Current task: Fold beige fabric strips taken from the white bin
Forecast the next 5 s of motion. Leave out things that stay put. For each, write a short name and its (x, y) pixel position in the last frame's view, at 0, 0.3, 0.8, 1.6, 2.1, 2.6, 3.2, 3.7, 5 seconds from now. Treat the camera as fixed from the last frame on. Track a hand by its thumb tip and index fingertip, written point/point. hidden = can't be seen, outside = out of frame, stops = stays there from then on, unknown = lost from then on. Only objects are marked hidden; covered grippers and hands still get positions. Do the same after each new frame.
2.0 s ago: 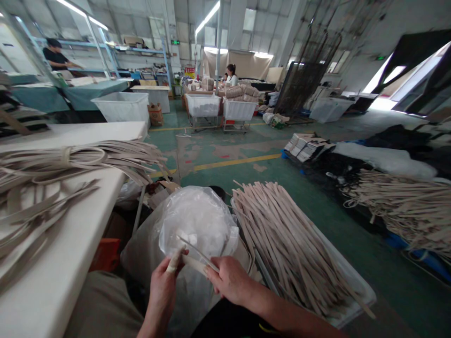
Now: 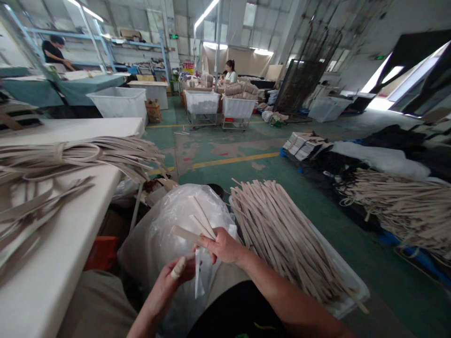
bunch of beige fabric strips: (204, 235) (197, 241) (203, 236) (209, 228) (202, 264) (203, 265) (199, 261) (197, 260) (196, 257)
translucent white plastic sleeve: (199, 270) (196, 267) (194, 274) (182, 265) (174, 257) (174, 255) (174, 250) (175, 248) (178, 253)
left hand: (188, 259)/(197, 259) (199, 267)/(201, 270) (198, 271)/(194, 277) (187, 261)/(188, 266) (171, 252)/(179, 251) (171, 252)/(178, 251) (171, 254)/(175, 249) (172, 253)/(175, 249) (193, 260)/(199, 264)
right hand: (197, 239)/(195, 251) (192, 246)/(190, 253) (196, 241)/(194, 251) (203, 232)/(200, 243) (207, 271)/(207, 282) (207, 269)/(208, 279) (203, 269)/(207, 277) (204, 269)/(208, 275) (196, 263)/(201, 274)

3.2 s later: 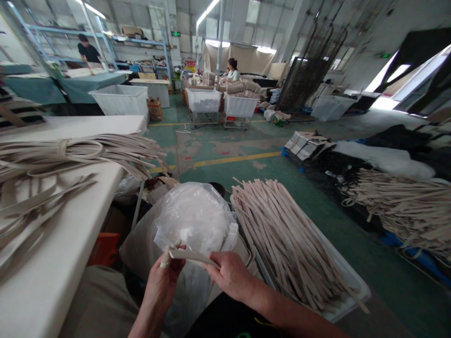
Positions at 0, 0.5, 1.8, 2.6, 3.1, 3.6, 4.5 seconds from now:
bunch of beige fabric strips: (200, 258) (199, 257) (198, 254) (188, 254) (209, 240) (201, 237) (181, 256)
translucent white plastic sleeve: (176, 247) (176, 245) (180, 250) (144, 232) (164, 249) (173, 221) (153, 240)
left hand: (173, 251)/(177, 246) (174, 250)/(177, 246) (194, 257)/(201, 261) (175, 256)/(179, 251) (195, 269)/(198, 265) (203, 273)/(203, 261) (170, 250)/(171, 246)
right hand: (204, 266)/(209, 274) (205, 266)/(209, 272) (198, 260)/(202, 271) (194, 262)/(194, 274) (202, 240)/(197, 251) (193, 240)/(189, 258) (190, 263)/(188, 275)

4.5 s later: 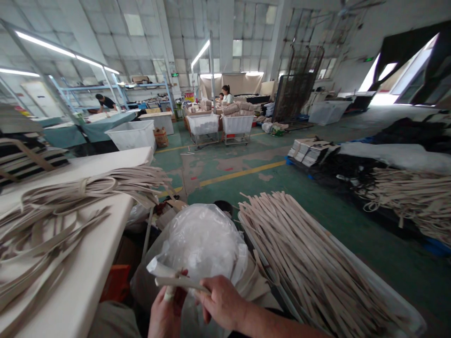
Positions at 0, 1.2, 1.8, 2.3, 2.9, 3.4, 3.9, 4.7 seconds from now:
translucent white plastic sleeve: (161, 269) (169, 272) (166, 273) (161, 273) (170, 274) (173, 272) (179, 277) (179, 279)
left hand: (177, 279)/(179, 275) (183, 286)/(186, 280) (184, 285)/(185, 280) (175, 282)/(171, 281) (180, 283)/(180, 279) (183, 284)/(185, 281) (186, 286)/(188, 282) (185, 288)/(187, 279)
right hand: (198, 292)/(197, 307) (192, 293)/(194, 304) (196, 294)/(198, 303) (196, 291)/(198, 304) (197, 296)/(199, 307) (198, 295)/(199, 304) (198, 292)/(199, 302) (191, 296)/(190, 297)

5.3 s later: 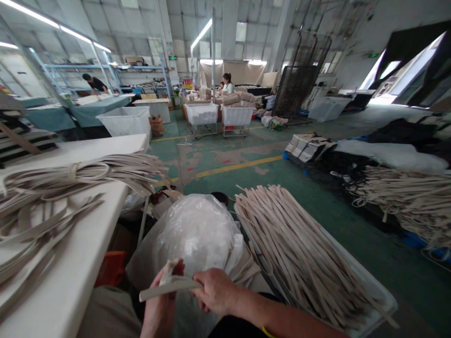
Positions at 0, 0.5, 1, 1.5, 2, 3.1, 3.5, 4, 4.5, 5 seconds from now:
bunch of beige fabric strips: (180, 285) (189, 271) (188, 279) (183, 271) (188, 269) (192, 271) (189, 268) (184, 286) (193, 268) (203, 266)
translucent white plastic sleeve: (171, 267) (173, 265) (147, 259) (170, 252) (168, 257) (176, 268) hidden hidden hidden hidden
left hand: (166, 268)/(171, 263) (183, 272)/(185, 269) (157, 265)/(156, 265) (184, 273)/(186, 272) (180, 272)/(182, 271) (187, 273)/(188, 267) (185, 271)/(189, 269) (168, 269)/(171, 266) unknown
right hand: (192, 294)/(195, 302) (190, 279)/(192, 291) (199, 290)/(200, 301) (189, 279)/(191, 290) (190, 279)/(192, 289) (194, 277)/(195, 287) (186, 280)/(186, 290) (192, 298)/(194, 306) (207, 271)/(205, 268) (206, 262)/(206, 261)

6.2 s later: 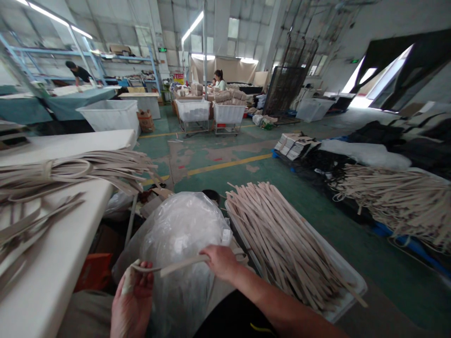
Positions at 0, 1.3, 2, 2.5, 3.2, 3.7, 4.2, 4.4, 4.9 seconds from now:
bunch of beige fabric strips: (187, 263) (239, 210) hidden hidden hidden hidden hidden hidden hidden
beige fabric strip: hidden hidden hidden hidden hidden (230, 243) (205, 245) (204, 248) (196, 266)
translucent white plastic sleeve: (226, 238) (226, 238) (226, 238) (226, 238) (226, 238) (224, 244) (203, 264) (175, 258) (177, 270)
left hand: (137, 264)/(139, 263) (173, 267)/(173, 262) (185, 270)/(187, 267) (191, 273)/(192, 269) (191, 270)/(192, 268) (189, 270)/(193, 267) (199, 278)/(208, 270) (179, 264)/(179, 254) (179, 266)/(182, 262)
right hand: (205, 258)/(202, 257) (230, 207)/(227, 208) unknown

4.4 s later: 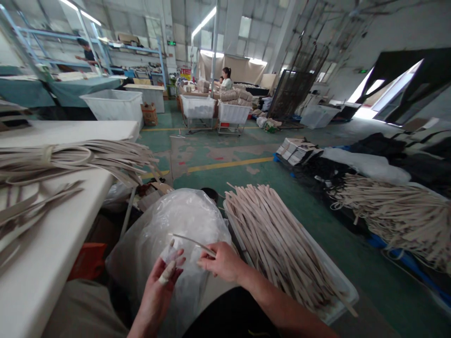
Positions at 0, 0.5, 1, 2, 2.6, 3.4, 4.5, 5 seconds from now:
beige fabric strip: (201, 246) (192, 263) (195, 244) (201, 225) (205, 221) (196, 251) (183, 275) (183, 273)
translucent white plastic sleeve: (171, 254) (173, 266) (193, 271) (197, 277) (191, 282) (174, 271) (142, 259) (140, 260)
left hand: (175, 260)/(175, 251) (175, 263)/(178, 259) (194, 274)/(199, 279) (202, 280)/(202, 287) (193, 277)/(194, 286) (175, 263)/(176, 263) (147, 255)/(149, 258) (140, 259)/(144, 258)
right hand: (199, 264)/(201, 266) (192, 271)/(195, 277) (186, 259)/(188, 266) (195, 238)/(194, 240) (197, 236)/(194, 246) (191, 266)/(192, 278) (190, 292)/(191, 305) (190, 292)/(191, 305)

